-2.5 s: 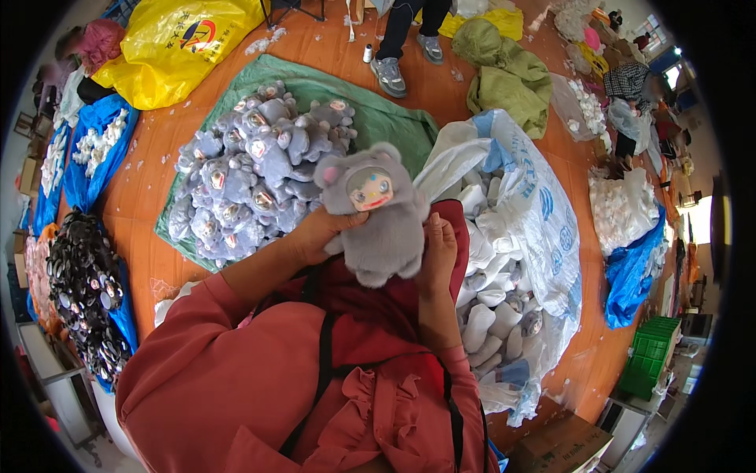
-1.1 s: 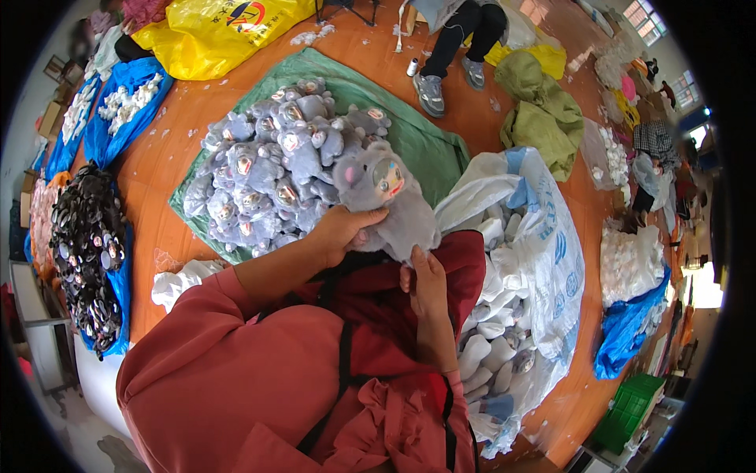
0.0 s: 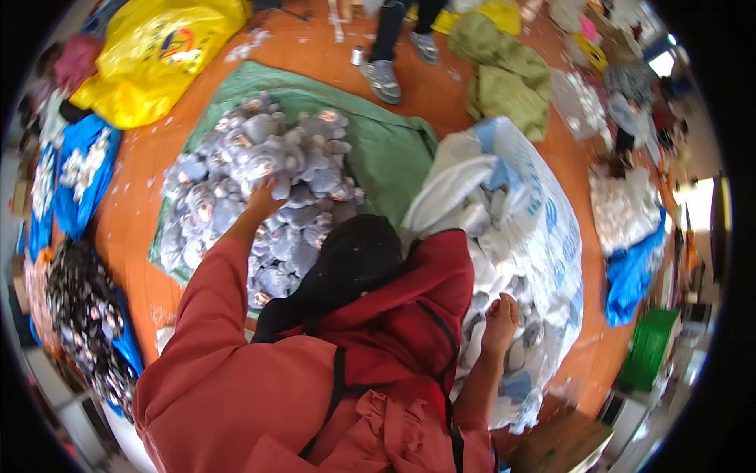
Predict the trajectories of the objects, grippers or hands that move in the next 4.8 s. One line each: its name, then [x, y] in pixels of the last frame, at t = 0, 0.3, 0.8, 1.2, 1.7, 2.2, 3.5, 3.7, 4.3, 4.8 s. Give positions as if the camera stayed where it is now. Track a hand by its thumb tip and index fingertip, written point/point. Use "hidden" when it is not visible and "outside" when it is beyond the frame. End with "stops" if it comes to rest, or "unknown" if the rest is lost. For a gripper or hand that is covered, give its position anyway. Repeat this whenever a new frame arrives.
grey plush doll with white lining: hidden [470, 261] [459, 256] [475, 277] [492, 312] [419, 291] [391, 312] [392, 308] [353, 308] [362, 292]
left hand: [287, 200]/[274, 176] [276, 201]/[270, 179] [259, 241]/[253, 227] [285, 211]/[285, 202] [439, 322]/[477, 299] [413, 305]/[417, 244] [386, 316]/[380, 284] [393, 316]/[385, 283] [365, 292]/[369, 267] [374, 283]/[389, 257]
right hand: [504, 298]/[501, 296] [493, 305]/[492, 303] [467, 268]/[474, 276] [478, 291]/[474, 291] [486, 306]/[481, 280] [413, 300]/[444, 261] [385, 285]/[386, 262] [389, 274]/[384, 256] [382, 318]/[372, 268] [367, 283]/[378, 255]

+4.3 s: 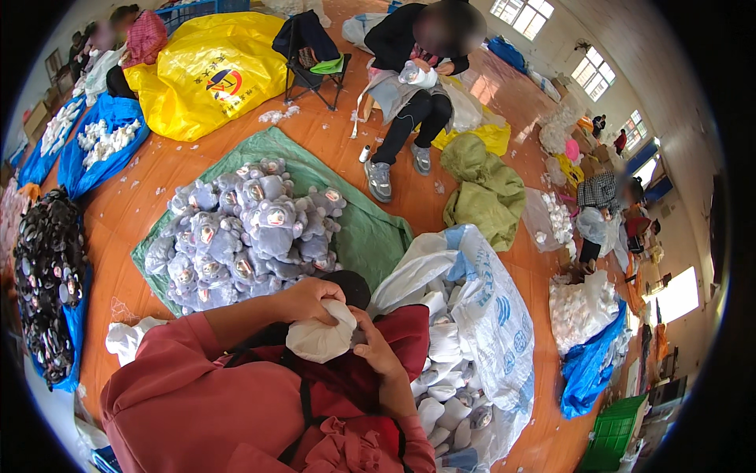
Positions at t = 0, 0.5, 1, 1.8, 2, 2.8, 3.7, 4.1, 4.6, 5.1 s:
grey plush doll with white lining: [324, 332] [333, 324] [353, 318] [349, 316] [347, 311] [354, 314] [358, 307] [356, 303] stops
left hand: [335, 326]/[343, 308] [345, 317]/[361, 302] [342, 341]/[374, 308] [341, 317]/[342, 300] [346, 308]/[339, 290] [351, 302]/[354, 290] [354, 295]/[362, 288] [348, 295]/[355, 286] [349, 299]/[351, 284] [355, 328]/[358, 309]
right hand: [345, 348]/[344, 311] [336, 323]/[350, 305] [356, 307]/[360, 300] [355, 307]/[360, 304] [353, 305]/[361, 303] [363, 317]/[370, 305] [358, 325]/[375, 296] [349, 316]/[373, 292] [354, 311]/[375, 290] [358, 305]/[377, 300]

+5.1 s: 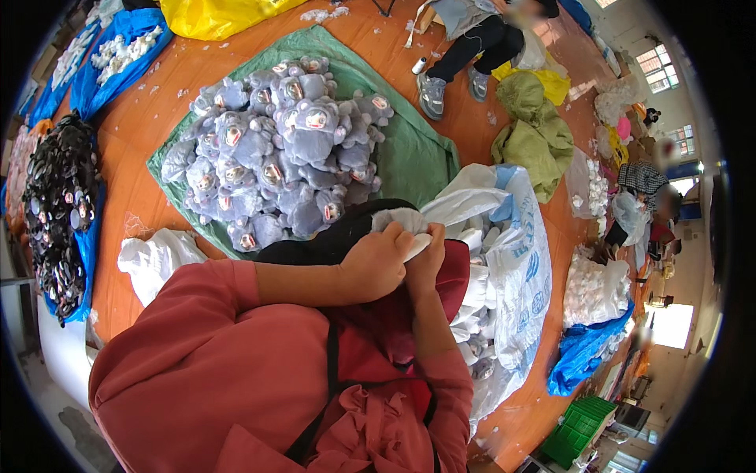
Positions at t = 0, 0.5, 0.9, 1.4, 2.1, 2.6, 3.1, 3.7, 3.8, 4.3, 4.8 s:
grey plush doll with white lining: [403, 232] [410, 241] [410, 279] [409, 280] [403, 292] [385, 293] [381, 288] [388, 292] [388, 293] [383, 300] [397, 305]
left hand: [398, 260]/[405, 240] [407, 289]/[425, 268] [399, 258]/[402, 245] [398, 284]/[403, 247] [399, 275]/[396, 256] [378, 266]/[363, 262] [369, 257]/[366, 269] [391, 262]/[390, 272] [391, 264]/[386, 273] [376, 259]/[356, 256] [379, 327]/[365, 308]
right hand: [402, 232]/[423, 230] [416, 242]/[433, 232] [409, 270]/[437, 253] [407, 269]/[435, 259] [404, 282]/[421, 264] [388, 285]/[400, 262] [386, 283]/[392, 260] [387, 286]/[405, 265] [386, 288]/[405, 267] [390, 304]/[404, 286] [392, 292]/[415, 279]

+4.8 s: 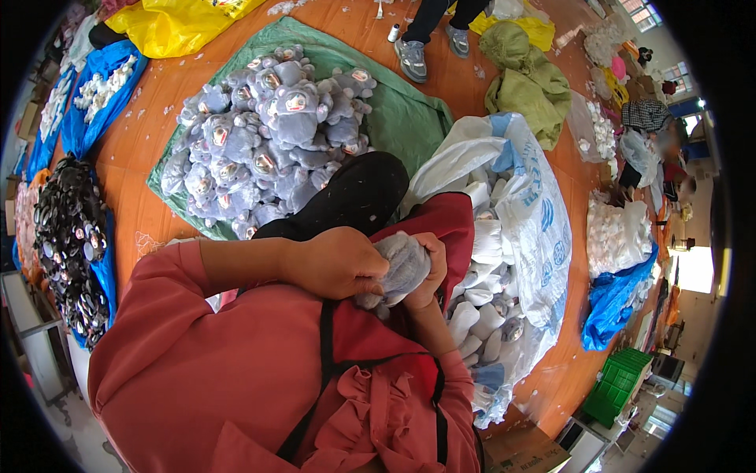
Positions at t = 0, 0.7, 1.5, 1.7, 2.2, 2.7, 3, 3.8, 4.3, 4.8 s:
grey plush doll with white lining: [397, 268] [385, 270] [384, 271] [380, 273] [373, 284] [364, 247] [355, 241] [354, 229] [358, 236] [365, 231]
left hand: [377, 293]/[360, 275] [366, 252]/[357, 238] [379, 248]/[372, 240] [378, 243]/[370, 242] [382, 264]/[365, 265] [365, 192]/[360, 203] [358, 180]/[361, 192] [327, 176]/[337, 183] [323, 244]/[359, 205] [347, 225]/[377, 204]
right hand: [392, 256]/[414, 239] [383, 277]/[400, 250] [388, 257]/[409, 253] [383, 263]/[402, 254] [375, 274]/[389, 259] [395, 261]/[405, 254] [394, 269]/[395, 259] [401, 248]/[408, 249] [388, 238]/[401, 237] [390, 236]/[392, 231]

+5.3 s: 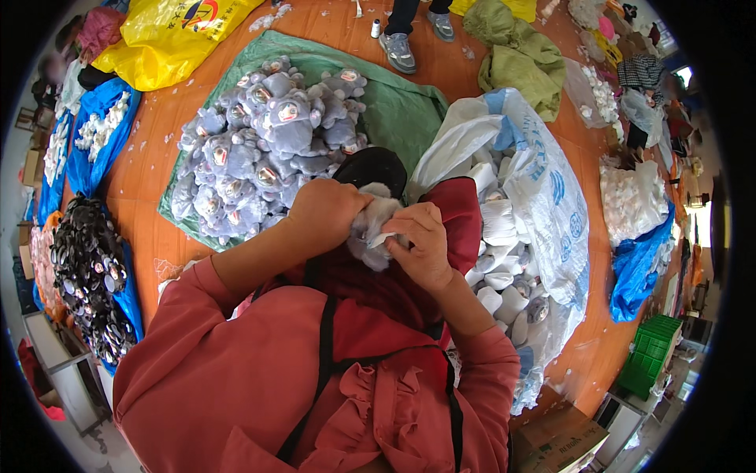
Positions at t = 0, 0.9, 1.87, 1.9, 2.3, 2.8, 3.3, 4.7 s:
grey plush doll with white lining: [372, 226] [376, 222] [370, 220] [371, 220] [377, 232] [383, 240] [365, 221] [376, 183]
left hand: [354, 213]/[363, 203] [350, 207]/[362, 196] [340, 207]/[354, 189] [340, 207]/[355, 189] [340, 239]/[347, 217] [357, 255]/[367, 223] [347, 240]/[350, 215] [356, 187]/[360, 170]
right hand: [391, 237]/[391, 229] [404, 215]/[406, 208] [400, 219]/[410, 208] [398, 219]/[409, 208] [398, 211]/[416, 206] [395, 215]/[404, 208] [406, 239]/[406, 216] [406, 211]/[410, 178]

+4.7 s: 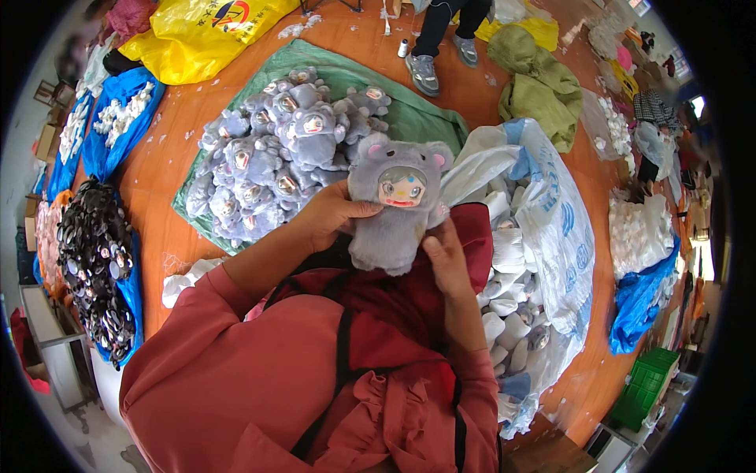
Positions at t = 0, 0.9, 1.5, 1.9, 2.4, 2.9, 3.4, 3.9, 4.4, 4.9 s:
grey plush doll with white lining: [396, 203] [409, 219] [411, 226] [301, 133] [317, 133] stops
white inside-out plush doll: hidden hidden hidden hidden hidden hidden [444, 302] [433, 308] [440, 321] [504, 300]
left hand: [379, 207]/[383, 190] [380, 234]/[388, 226] [386, 243]/[391, 228] [283, 140]/[288, 140] [293, 211]/[294, 212] [360, 190]/[361, 180] [392, 215]/[401, 206] unknown
right hand: [425, 234]/[430, 202] [431, 228]/[438, 210] [459, 220]/[441, 224] [521, 231]/[510, 232] [503, 289]/[500, 288] [448, 296]/[458, 302] [439, 297]/[451, 302] [423, 317]/[447, 308] [440, 322]/[452, 326] [514, 307]/[513, 300]

